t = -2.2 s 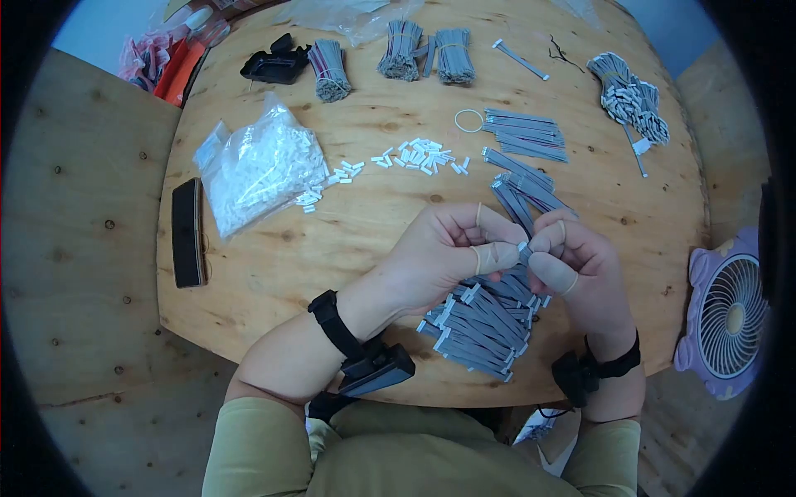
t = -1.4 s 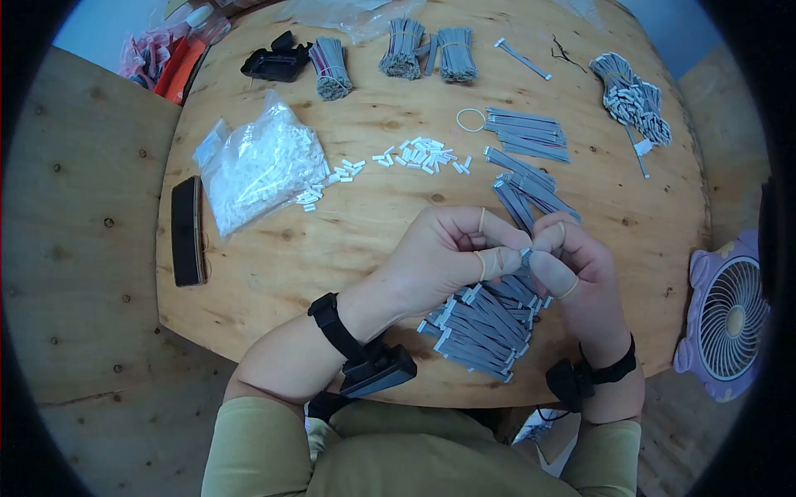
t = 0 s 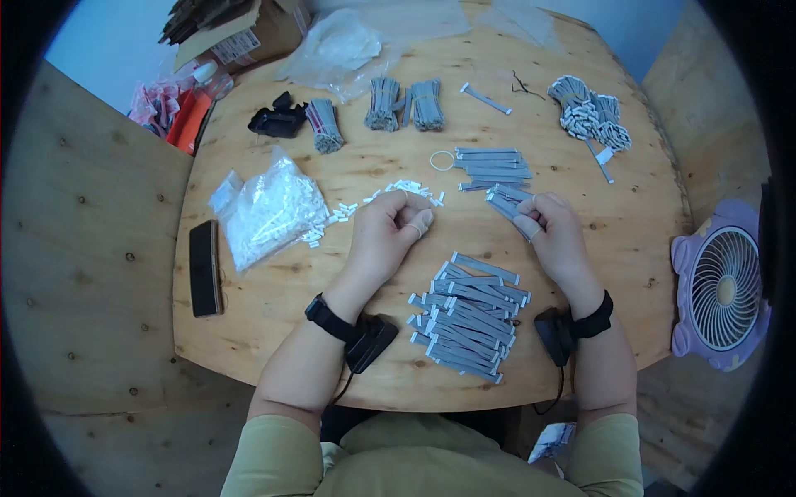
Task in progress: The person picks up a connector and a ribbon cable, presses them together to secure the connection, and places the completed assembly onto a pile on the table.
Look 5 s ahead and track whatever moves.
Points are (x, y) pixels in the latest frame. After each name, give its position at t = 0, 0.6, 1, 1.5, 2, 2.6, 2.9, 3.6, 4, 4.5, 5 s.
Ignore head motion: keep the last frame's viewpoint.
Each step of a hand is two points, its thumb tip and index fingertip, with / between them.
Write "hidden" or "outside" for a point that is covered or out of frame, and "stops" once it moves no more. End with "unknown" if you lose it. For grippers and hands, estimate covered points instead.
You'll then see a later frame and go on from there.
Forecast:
grey ribbon cable: hidden hidden (514, 217) (502, 228) (497, 233) (491, 232) (487, 236) stops
small white connector: hidden hidden hidden hidden (459, 214) (469, 234) (482, 240) stops
left hand: (429, 219)/(425, 211) (439, 206)/(430, 202) (415, 197)/(411, 197) (433, 203)/(425, 198) (456, 220)/(466, 205) (467, 237)/(473, 227) (474, 244)/(478, 240) stops
right hand: (522, 221)/(527, 213) (539, 222)/(538, 217) (525, 227)/(518, 226) (507, 236)/(504, 228) (499, 238)/(496, 235) (494, 238)/(492, 236) unknown

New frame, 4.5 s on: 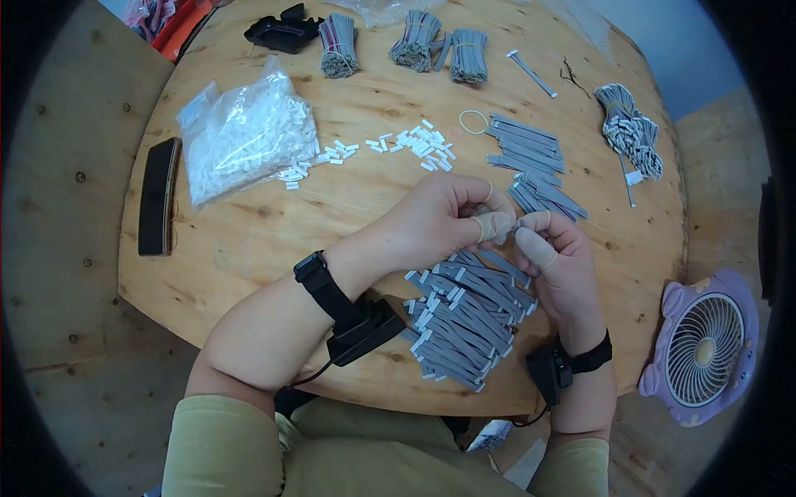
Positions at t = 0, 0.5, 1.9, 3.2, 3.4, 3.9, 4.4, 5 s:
left hand: (508, 223)/(510, 227) (508, 229)/(515, 227) (507, 239)/(514, 230) (510, 233)/(520, 222) (510, 233)/(520, 221) (508, 238)/(520, 226) (508, 231)/(515, 222) (511, 226)/(513, 227)

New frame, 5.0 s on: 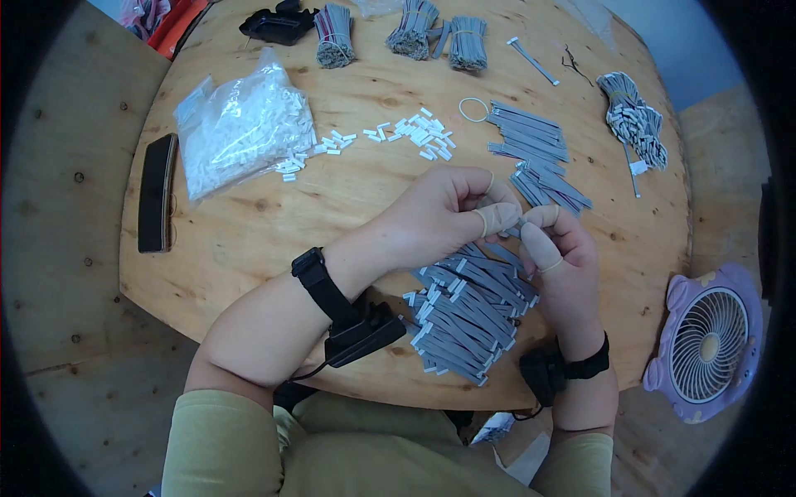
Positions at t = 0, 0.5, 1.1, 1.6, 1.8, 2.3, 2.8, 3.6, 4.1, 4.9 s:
grey ribbon cable: (517, 229) (521, 228) (524, 232) (524, 231) (522, 231) (520, 227) (550, 215) (557, 229) (544, 223) (528, 230)
small white connector: (517, 220) (516, 218) (522, 224) (522, 221) (521, 223) (517, 222) (597, 205) (546, 266) hidden hidden
left hand: (513, 216)/(516, 216) (511, 217)/(520, 211) (520, 226)/(529, 220) (518, 224)/(527, 217) (517, 226)/(528, 215) (515, 227)/(519, 217) (507, 228)/(501, 220) (431, 160)/(418, 154) (467, 166)/(462, 160) (513, 226)/(518, 224)
right hand: (527, 230)/(526, 228) (537, 228)/(536, 229) (534, 235)/(534, 238) (533, 232)/(535, 235) (528, 234)/(530, 235) (523, 236)/(524, 235) (574, 212)/(569, 208) (563, 213)/(560, 207) (542, 227)/(540, 220) (530, 237)/(527, 236)

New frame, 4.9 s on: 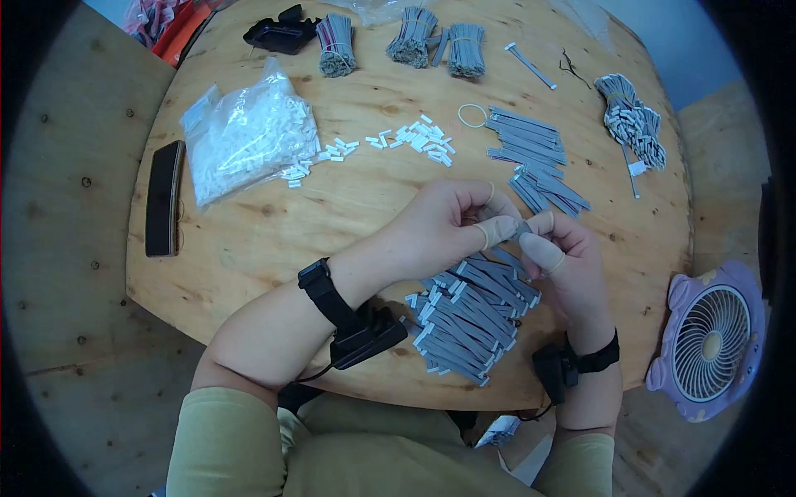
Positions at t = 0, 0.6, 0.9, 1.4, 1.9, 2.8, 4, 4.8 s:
grey ribbon cable: (525, 231) (524, 233) (525, 228) (526, 233) (528, 239) (528, 242) (524, 254) (525, 250)
small white connector: (516, 225) (517, 225) (514, 223) (514, 223) (517, 231) (517, 239) stops
left hand: (510, 228)/(515, 226) (512, 227)/(513, 228) (510, 221)/(513, 224) (508, 226)/(516, 223) (507, 230)/(517, 224) (507, 234)/(518, 227) (506, 243)/(516, 236) (509, 247)/(518, 234)
right hand: (527, 239)/(524, 238) (525, 243)/(521, 239) (527, 237)/(526, 229) (532, 238)/(534, 237) (529, 247)/(532, 246) (530, 252)/(533, 250) (529, 264)/(532, 259) (527, 256)/(529, 253)

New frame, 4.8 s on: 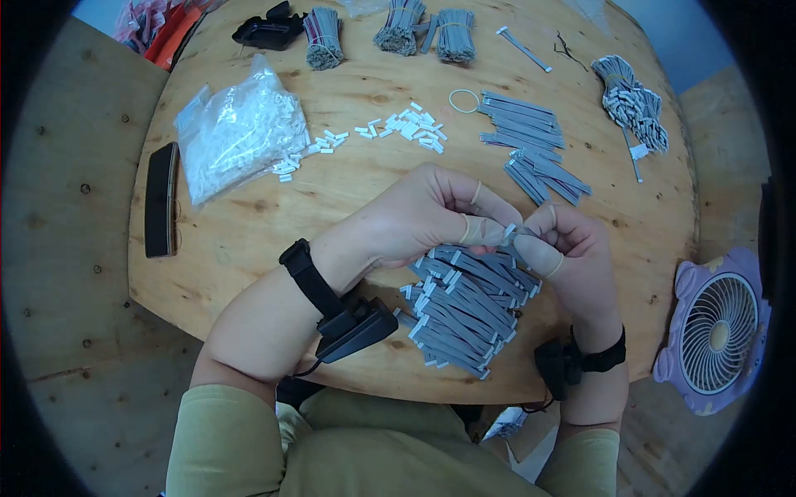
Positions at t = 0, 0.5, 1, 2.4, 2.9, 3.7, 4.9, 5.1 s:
grey ribbon cable: (520, 237) (520, 230) (523, 228) (524, 222) (523, 218) (516, 217) (517, 224) (519, 226)
small white connector: (510, 230) (509, 225) (512, 226) (514, 217) (515, 213) (506, 211) (512, 210) (515, 217)
left hand: (502, 234)/(513, 220) (503, 232)/(513, 219) (503, 232)/(513, 216) (504, 222)/(514, 211) (506, 220)/(518, 207) (498, 217)/(505, 206) (501, 209)/(512, 200) (503, 214)/(515, 205)
right hand: (522, 243)/(525, 240) (519, 241)/(522, 240) (525, 241)/(525, 237) (523, 234)/(523, 232) (524, 229)/(519, 227) (527, 223)/(525, 219) (530, 228)/(533, 230) (529, 231)/(531, 230)

